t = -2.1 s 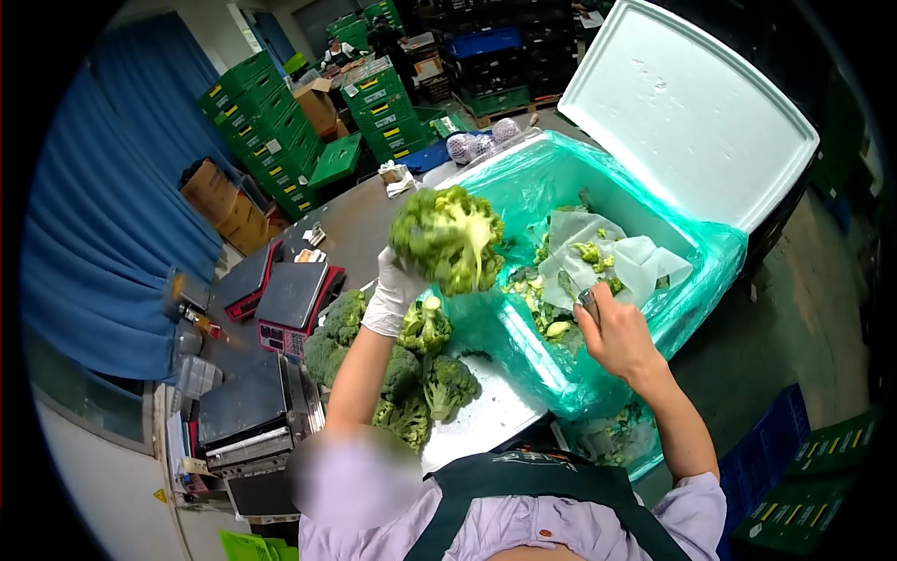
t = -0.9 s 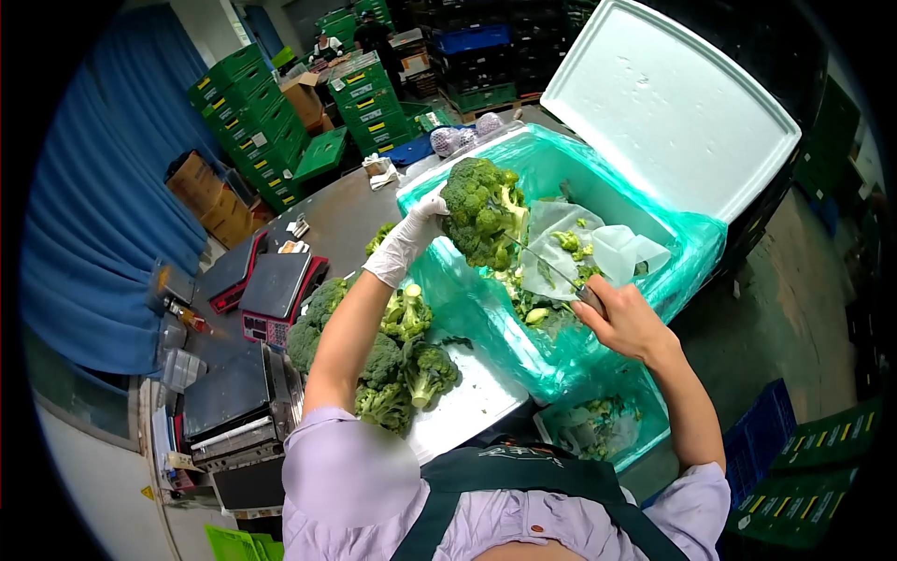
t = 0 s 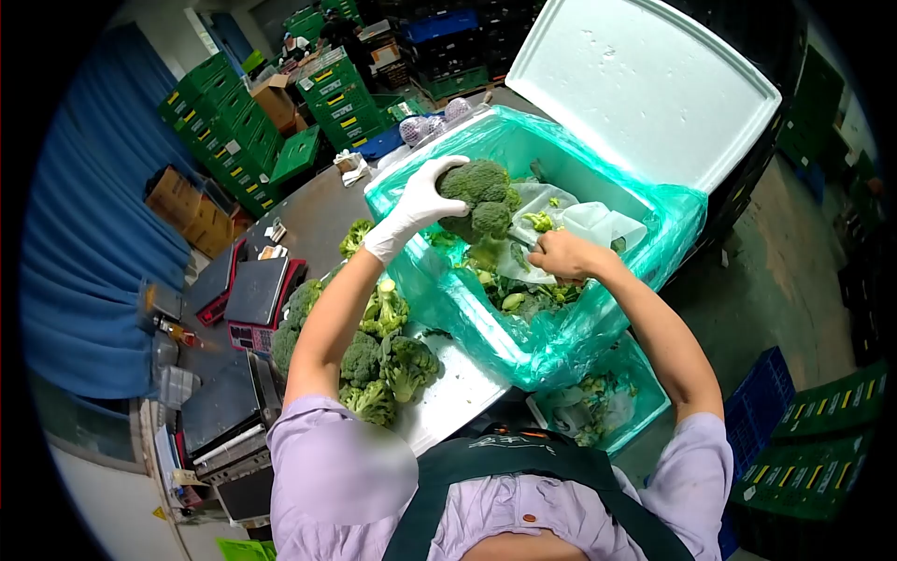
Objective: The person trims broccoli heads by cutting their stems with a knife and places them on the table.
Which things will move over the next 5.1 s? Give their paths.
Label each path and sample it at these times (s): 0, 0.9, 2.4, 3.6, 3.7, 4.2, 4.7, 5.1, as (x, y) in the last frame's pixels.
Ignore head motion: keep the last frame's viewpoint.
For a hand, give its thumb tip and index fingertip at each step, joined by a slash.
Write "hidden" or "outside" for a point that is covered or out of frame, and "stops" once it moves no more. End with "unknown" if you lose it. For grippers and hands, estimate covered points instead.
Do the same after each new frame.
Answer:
broccoli head: (476, 201) (421, 176) (428, 261) (432, 256) (435, 254) (436, 251) (454, 235) (425, 193)
curved knife: (530, 250) (560, 232) (479, 228) (489, 264) (492, 262) (497, 256) (519, 251) (537, 232)
left hand: (465, 210)/(467, 164) (378, 176)/(428, 175) (407, 278)/(412, 223) (403, 253)/(420, 228) (403, 252)/(419, 231) (402, 247)/(417, 235) (438, 243)/(433, 197) (415, 207)/(400, 160)
right hand: (533, 256)/(551, 264) (555, 242)/(571, 237) (456, 273)/(483, 266) (505, 286)/(526, 282) (505, 285)/(525, 280) (509, 278)/(529, 273) (517, 260)/(536, 261) (535, 254)/(550, 260)

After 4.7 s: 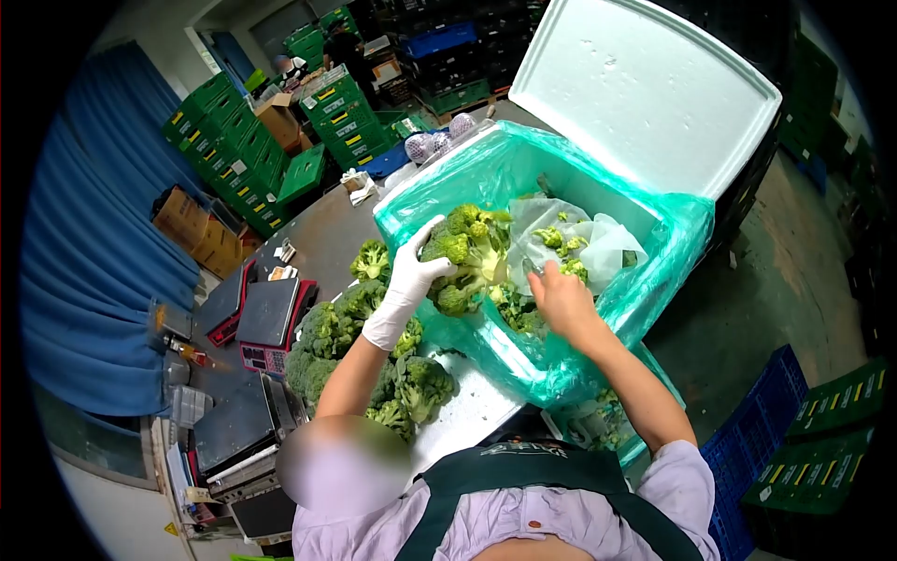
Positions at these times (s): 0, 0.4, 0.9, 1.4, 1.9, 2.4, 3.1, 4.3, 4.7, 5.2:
broccoli head: (467, 257) (435, 215) (458, 234) (441, 210) (420, 241) (439, 241) (356, 257) (363, 364) stops
curved knife: (531, 269) (548, 251) (531, 272) (555, 261) (549, 269) (541, 271) (551, 265) (626, 250) (663, 266) (660, 271)
translucent white plastic sheet: (572, 244) (572, 244) (572, 244) (572, 244) (572, 244) (572, 244) (572, 244) (572, 244) (580, 249) (537, 229)
left hand: (451, 265)/(444, 219) (426, 230)/(409, 182) (440, 258)/(430, 199) (438, 243)/(433, 195) (385, 255)/(398, 239) (402, 246)/(436, 234) (340, 283)/(318, 245) (359, 303)/(360, 284) (561, 275)/(574, 219) (501, 213)/(500, 212)
right hand: (529, 279)/(548, 278) (547, 273)/(563, 278) (522, 288)/(542, 287) (541, 273)/(559, 275) (543, 289)/(559, 290) (538, 296)/(555, 295) (553, 292)/(565, 297) (607, 283)/(598, 294) (636, 288)/(620, 293) (639, 290)/(623, 293)

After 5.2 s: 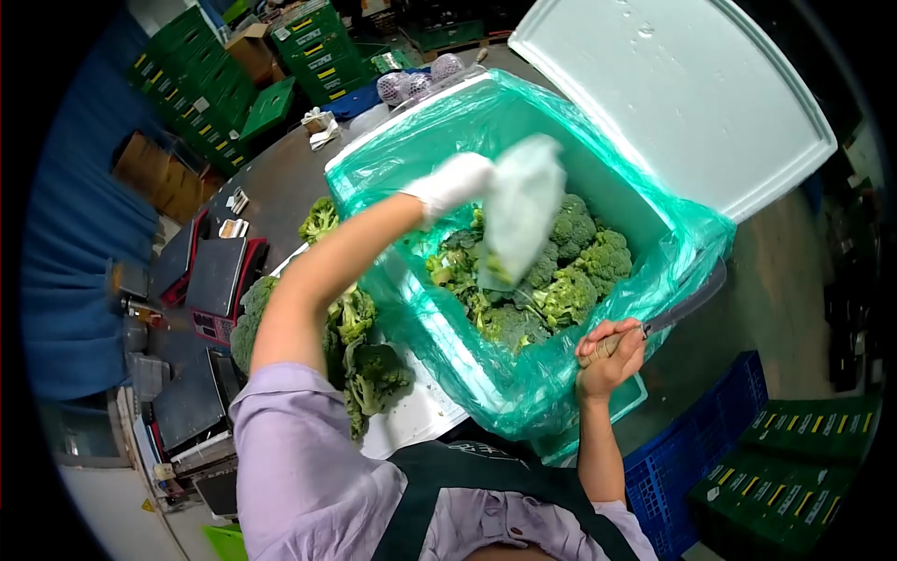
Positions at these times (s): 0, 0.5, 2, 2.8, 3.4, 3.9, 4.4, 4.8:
curved knife: (670, 314) (668, 312) (665, 314) (624, 283) (437, 268) (431, 273) (436, 278) (434, 293)
translucent white plastic sheet: (521, 208) (452, 202) (428, 203) stops
broccoli head: (526, 266) (526, 266) (545, 258) (436, 197) (361, 256) (357, 285) (358, 285) (364, 282)
left hand: (481, 187)/(480, 185) (493, 143)/(471, 138) (539, 279)/(548, 229) (397, 168)/(393, 157) (338, 268)/(312, 229) (376, 290)/(320, 231) (381, 292)/(325, 242) (394, 304)/(320, 249)
right hand: (641, 334)/(621, 327) (638, 330)/(615, 325) (634, 329)/(615, 328) (602, 313)/(591, 320) (435, 303)/(456, 303) (426, 314)/(449, 315) (431, 319)/(451, 320) (431, 326)/(443, 344)

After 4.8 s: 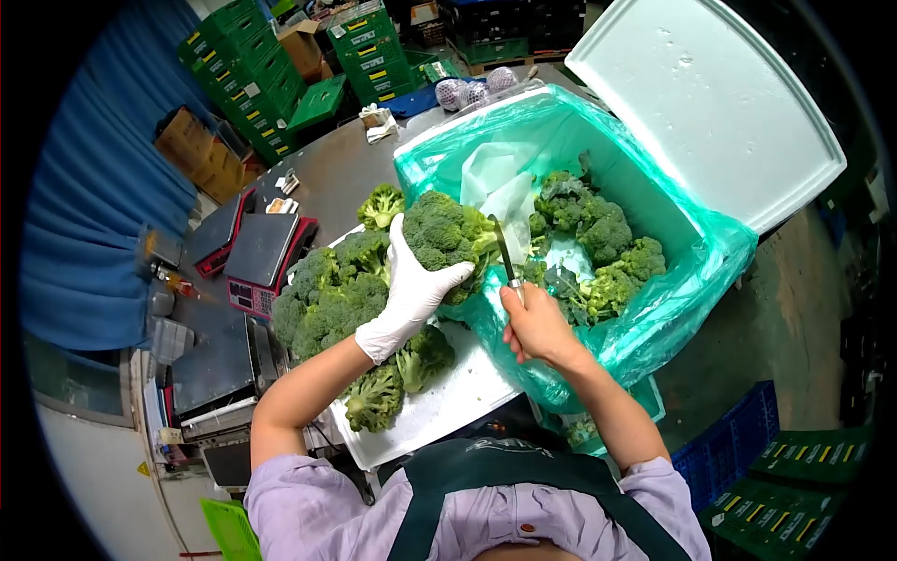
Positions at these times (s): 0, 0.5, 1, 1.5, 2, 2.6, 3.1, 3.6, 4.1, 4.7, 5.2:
curved knife: (506, 261) (499, 259) (505, 257) (555, 254) (560, 243) (569, 254) (609, 283) (610, 275) (613, 291) (596, 285) (616, 305)
broccoli head: (447, 243) (450, 239) (435, 231) (471, 190) (489, 195) (486, 188) (489, 175) (516, 184) (478, 152) (513, 171) (500, 156)
left hand: (468, 269)/(400, 214) (462, 271)/(402, 213) (441, 243)/(396, 200) (450, 184)/(459, 158) (494, 197)/(460, 163) (484, 192)/(459, 148) (473, 193)/(464, 127) (504, 211)/(493, 133) (431, 136)/(452, 133) (461, 165)/(489, 141) (435, 165)/(473, 130)
right hand: (502, 290)/(508, 310) (493, 273)/(511, 280) (511, 280)/(525, 311) (575, 305)/(592, 298) (587, 277)/(600, 276) (575, 289)/(592, 287) (618, 296)/(633, 291) (606, 285)/(617, 281) (609, 307)/(629, 303) (606, 316)/(623, 318) (618, 326)/(633, 323)

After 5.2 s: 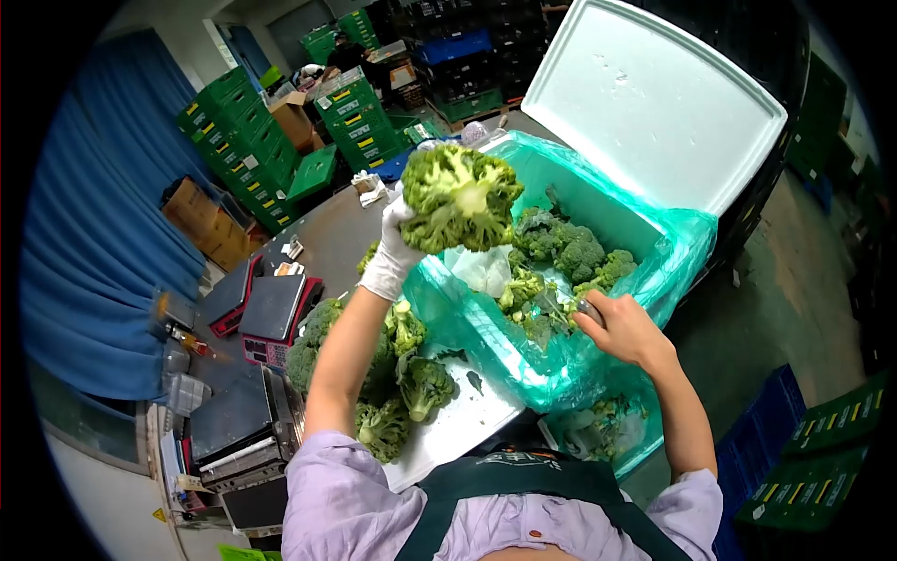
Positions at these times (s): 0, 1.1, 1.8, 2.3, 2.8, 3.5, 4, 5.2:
curved knife: (575, 302) (543, 272) (522, 292) (506, 305) (510, 312) (501, 302) (500, 296) (514, 297)
broccoli head: (458, 198) (474, 249) (470, 261) (456, 276) (452, 282) stops
left hand: (407, 211)/(436, 181) (447, 295)/(437, 213) (455, 310)/(439, 235) (462, 326)/(432, 270) (454, 324)/(429, 278) (451, 325)/(426, 280) stops
right hand: (579, 318)/(594, 315) (560, 308)/(575, 304) (543, 328)/(561, 324) (520, 332)/(536, 327) (523, 342)/(540, 338) (511, 328)/(527, 327) (513, 325)/(528, 323) (523, 327)/(538, 323)

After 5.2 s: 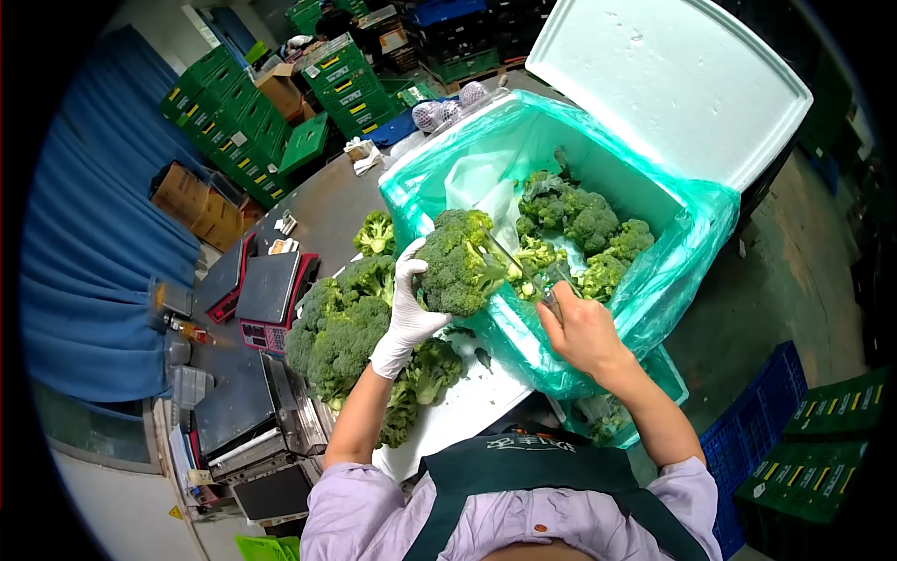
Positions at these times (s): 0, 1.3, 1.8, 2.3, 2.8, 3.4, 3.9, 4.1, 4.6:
curved knife: (530, 278) (515, 285) (575, 246) (570, 272) (576, 290) (593, 292) (580, 271) (546, 253) (602, 259)
broccoli head: (461, 262) (460, 270) (429, 253) (449, 237) (458, 222) (467, 215) (449, 186) (459, 192) (436, 200)
left hand: (458, 309)/(427, 264) (457, 306)/(430, 284) (382, 252)/(395, 226) (390, 254)/(425, 219) (437, 268)/(441, 210) (462, 255)/(431, 185) (450, 233)/(418, 160) (453, 242)/(430, 163) (394, 209)/(430, 198)
right hand: (540, 311)/(556, 307) (519, 306)/(536, 305) (577, 281)/(594, 280) (580, 303)/(597, 300) (573, 313)/(594, 307) (592, 300)/(609, 299) (582, 296)/(601, 293) (569, 292)/(587, 289) (594, 280)/(610, 280)

